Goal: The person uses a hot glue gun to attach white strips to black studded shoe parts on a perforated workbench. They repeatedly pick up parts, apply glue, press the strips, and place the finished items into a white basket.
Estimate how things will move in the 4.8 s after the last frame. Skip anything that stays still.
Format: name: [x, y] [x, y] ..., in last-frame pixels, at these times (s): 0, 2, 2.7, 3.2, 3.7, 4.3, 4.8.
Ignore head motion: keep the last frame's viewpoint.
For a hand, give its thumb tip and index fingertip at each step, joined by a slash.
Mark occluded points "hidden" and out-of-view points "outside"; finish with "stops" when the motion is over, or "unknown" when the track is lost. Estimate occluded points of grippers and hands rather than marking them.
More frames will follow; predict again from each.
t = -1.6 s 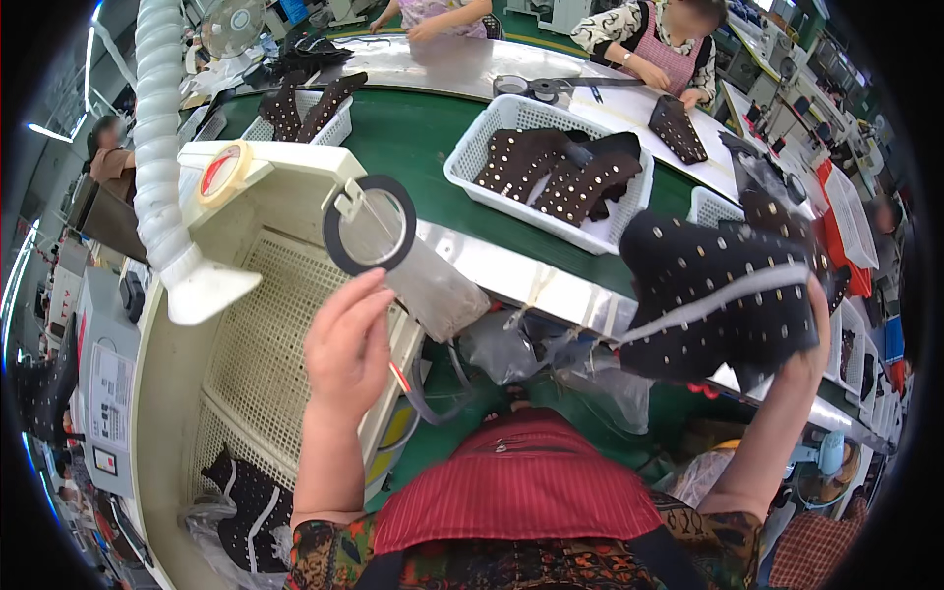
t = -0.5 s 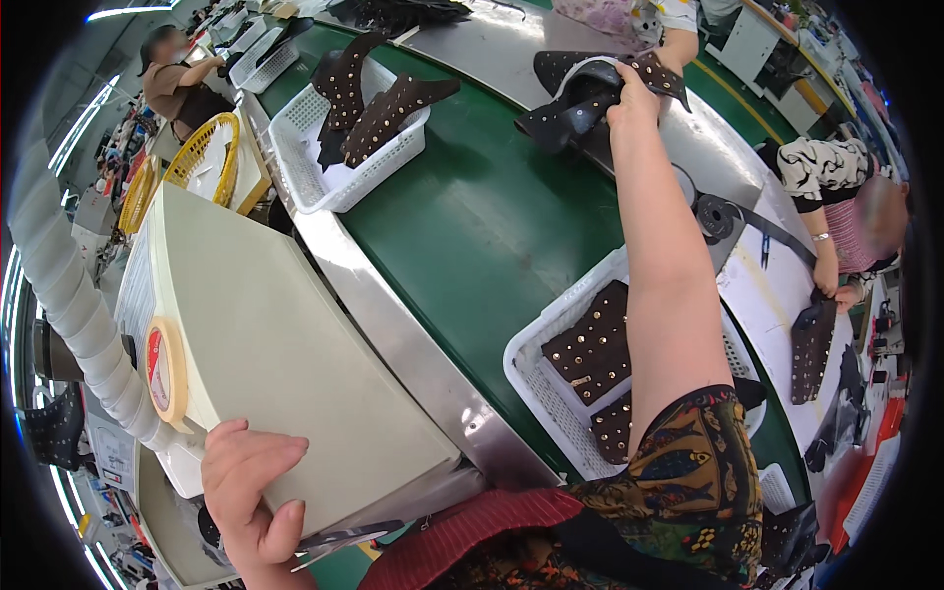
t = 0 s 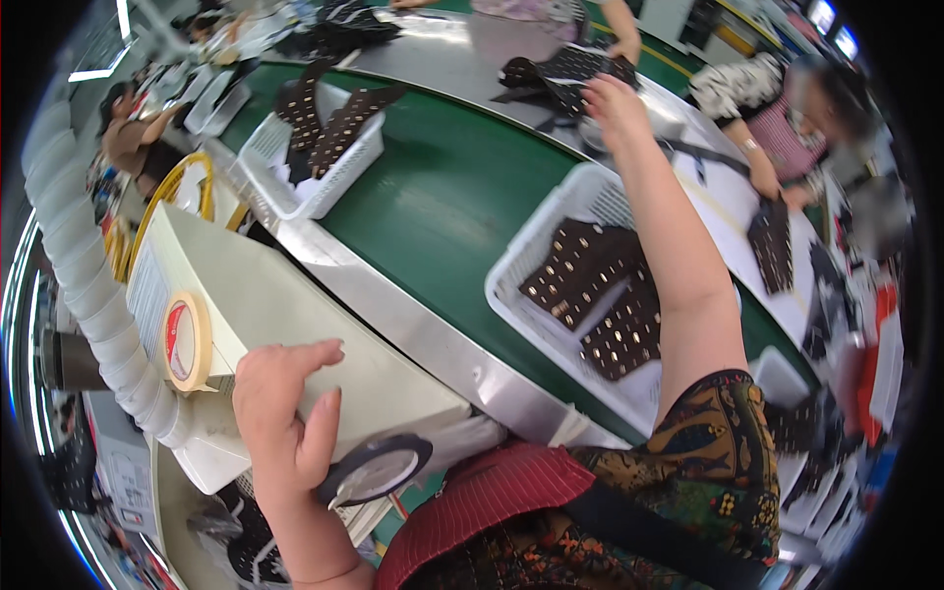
brown studded boot upper: [578, 270] [578, 270] [578, 267] [576, 288] [513, 580] [269, 563] [278, 468]
black glue gun: hidden [355, 459] [355, 459] [355, 459] [355, 459] [341, 460] [329, 462]

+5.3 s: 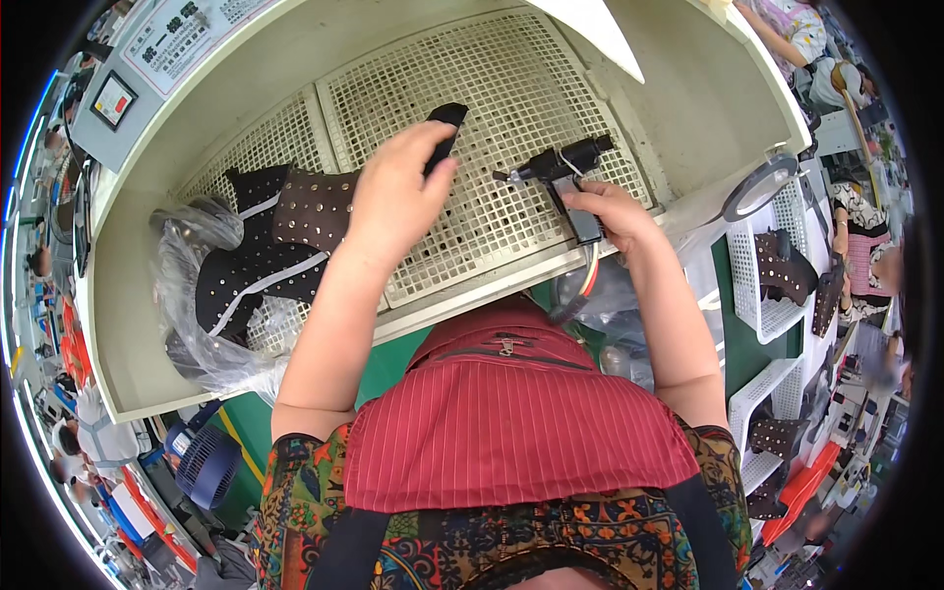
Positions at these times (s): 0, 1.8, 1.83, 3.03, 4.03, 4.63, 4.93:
brown studded boot upper: [339, 204] [391, 174] [391, 174] [699, 337] [765, 161] [768, 180] [768, 180]
brown studded boot upper: [783, 265] [783, 265] [783, 265] [783, 265] [783, 265] [764, 256] [760, 252]
black glue gun: [563, 165] [521, 165] [521, 156] [582, 170] stops
left hand: [448, 166]/[442, 128] [366, 140]/[373, 128] [366, 140]/[374, 128] [656, 288]/[679, 271] [615, 276]/[630, 241] [625, 269]/[636, 247] [639, 275]/[650, 254]
right hand: [566, 197]/[563, 195] [524, 208]/[540, 176] [520, 199]/[539, 169] [680, 413]/[692, 355] [774, 160]/[786, 163] [786, 272]/[794, 274] [776, 264]/[774, 261]

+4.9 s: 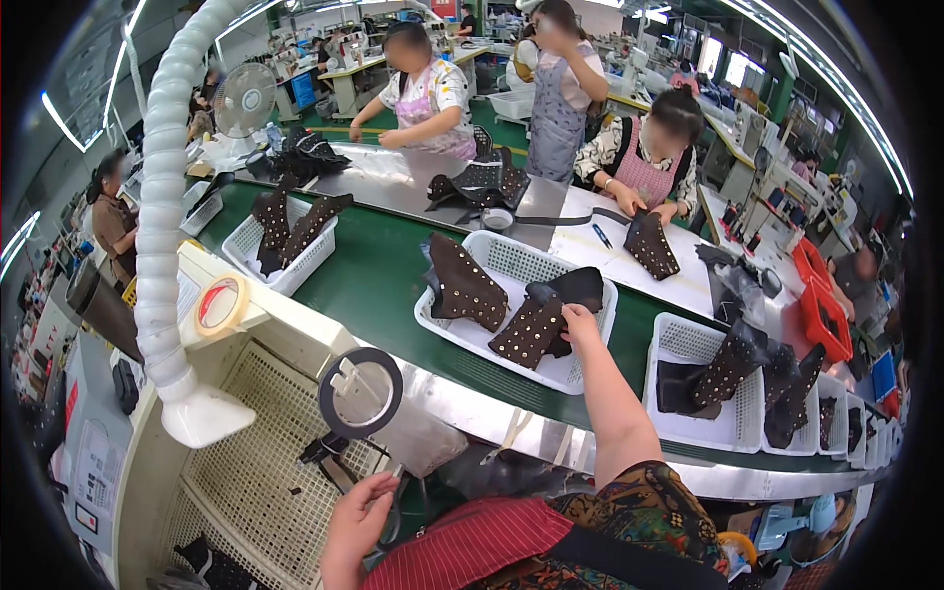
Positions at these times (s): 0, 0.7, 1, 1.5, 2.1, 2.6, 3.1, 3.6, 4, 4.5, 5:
brown studded boot upper: [543, 317] [378, 478] [330, 567] outside [257, 553] [260, 551] [265, 553] [267, 548] [267, 547] [268, 547] [253, 547]
black glue gun: [327, 454] [327, 454] [327, 454] [327, 454] [327, 454] [333, 434] [265, 488] [253, 521] [267, 529] [255, 497] [310, 462]
left hand: [386, 496]/[386, 475] [307, 582]/[308, 495] outside/[255, 543] outside [234, 542]/[225, 546] [218, 538]/[220, 537] [221, 542]/[222, 537] [222, 541]/[223, 535] [220, 541]/[224, 535] [219, 543]/[223, 537] [193, 564]/[192, 550]
right hand: [562, 307]/[562, 304] [428, 565]/[404, 576] outside outside/[265, 588] [278, 532]/[276, 511] [345, 462]/[357, 445] [286, 521]/[281, 504] [267, 543]/[254, 522] [282, 550]/[268, 527] [269, 528]/[267, 504] [319, 485]/[331, 455]

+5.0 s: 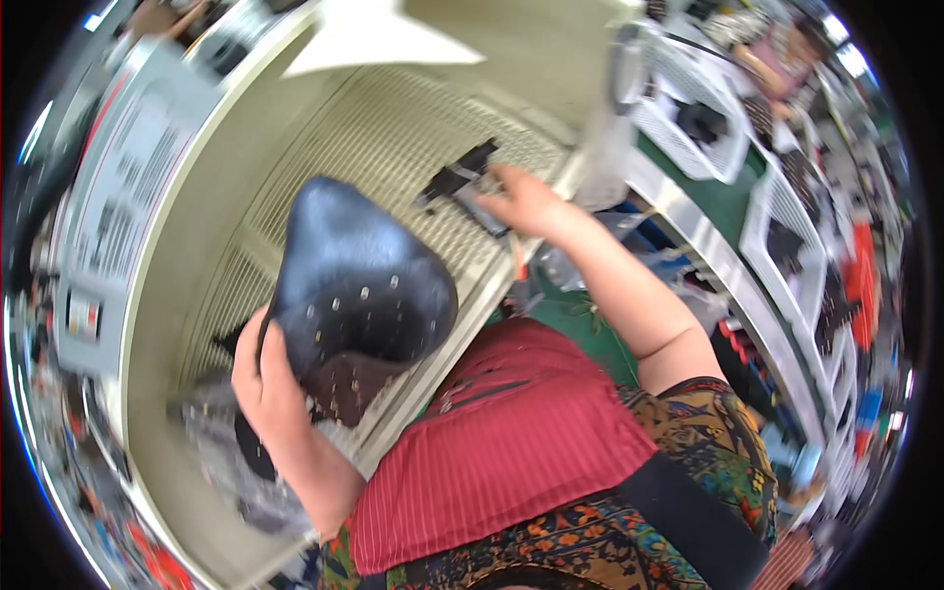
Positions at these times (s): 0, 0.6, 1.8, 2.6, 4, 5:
brown studded boot upper: [358, 295] [625, 198] [681, 96] [681, 96] hidden hidden
white plastic basket: [690, 115] [690, 115] [679, 105] [592, 64] hidden hidden
black studded boot upper with white strips: [251, 398] [251, 398] [251, 398] [251, 398] [285, 389] [308, 327]
left hand: [272, 328]/[270, 305] [662, 198]/[635, 142] [329, 381]/[310, 369] [346, 354]/[331, 342] [276, 448]/[270, 449] [278, 377]/[284, 367]
right hand: [480, 200]/[492, 171] [728, 245]/[720, 208] [736, 137]/[743, 143] [636, 123]/[639, 116] [367, 380]/[364, 355] [359, 265]/[348, 252]

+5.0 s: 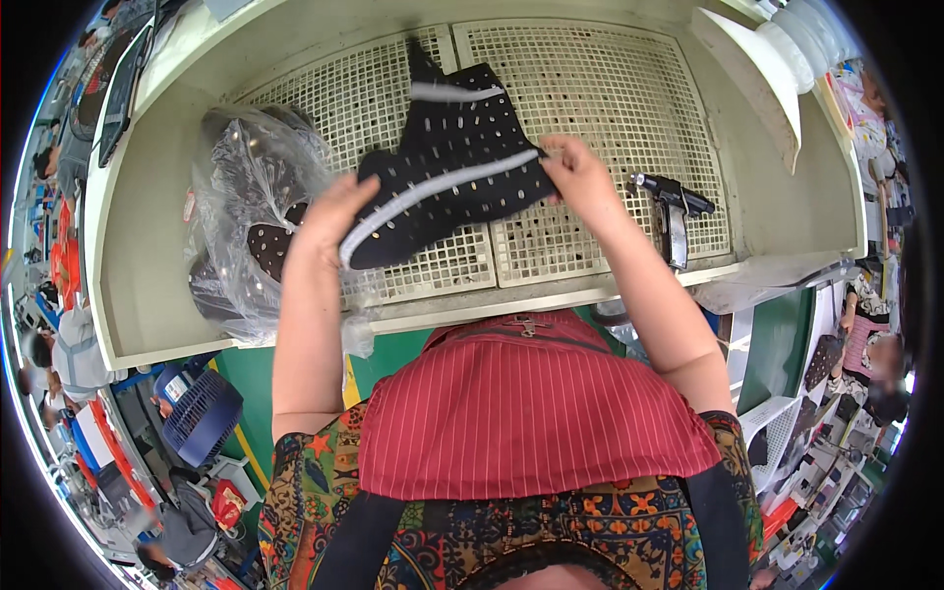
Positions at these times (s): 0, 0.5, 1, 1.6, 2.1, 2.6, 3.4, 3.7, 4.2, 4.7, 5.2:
black glue gun: [674, 199] [674, 199] [676, 199] [500, 41] [559, 48] [611, 157] [626, 227] [538, 243] [626, 230] [646, 223] [725, 254]
black studded boot upper with white strips: [447, 162] [463, 170] [463, 170] [463, 170] [463, 170] [463, 170] [466, 174] [462, 174] [466, 176] [473, 167] [473, 167]
left hand: [376, 177]/[385, 173] [405, 167]/[406, 137] [439, 135]/[435, 99] [433, 144]/[425, 109] [430, 140]/[420, 106] [391, 226]/[368, 180] [373, 230]/[406, 189] [379, 234]/[402, 196] [383, 237]/[399, 197] [530, 242]/[542, 181] [725, 271]/[739, 243]
right hand: [544, 162]/[541, 142] [581, 219]/[579, 192] [674, 225]/[668, 226] [500, 92]/[504, 75] [555, 93]/[564, 72] [608, 204]/[618, 176] [617, 277]/[619, 256] [545, 290]/[544, 258] [623, 279]/[627, 258] [638, 274]/[640, 237] [670, 287]/[672, 254]

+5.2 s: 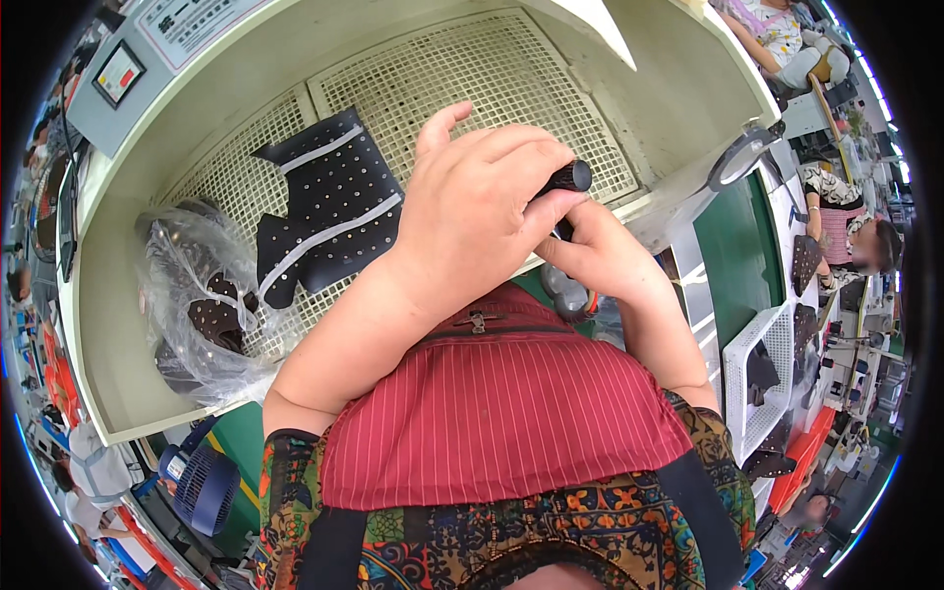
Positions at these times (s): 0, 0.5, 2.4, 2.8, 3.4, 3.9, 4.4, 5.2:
black glue gun: [563, 183] [571, 157] [582, 151] stops
black studded boot upper with white strips: [332, 204] [332, 204] [631, 508] [656, 556] [590, 517] [599, 530] [599, 530] hidden
left hand: [561, 199]/[561, 162] [567, 181]/[559, 120] [596, 421]/[612, 414] [551, 391]/[561, 385] [493, 414]/[499, 407] [556, 387]/[548, 377] [608, 327]/[621, 323] [458, 262]/[447, 243]
right hand: [530, 242]/[528, 209] [563, 211]/[555, 193] [636, 517]/[652, 510] [647, 566]/[660, 567] [561, 526]/[556, 531] [606, 488]/[594, 484] [683, 454]/[685, 450] [670, 348]/[669, 340]

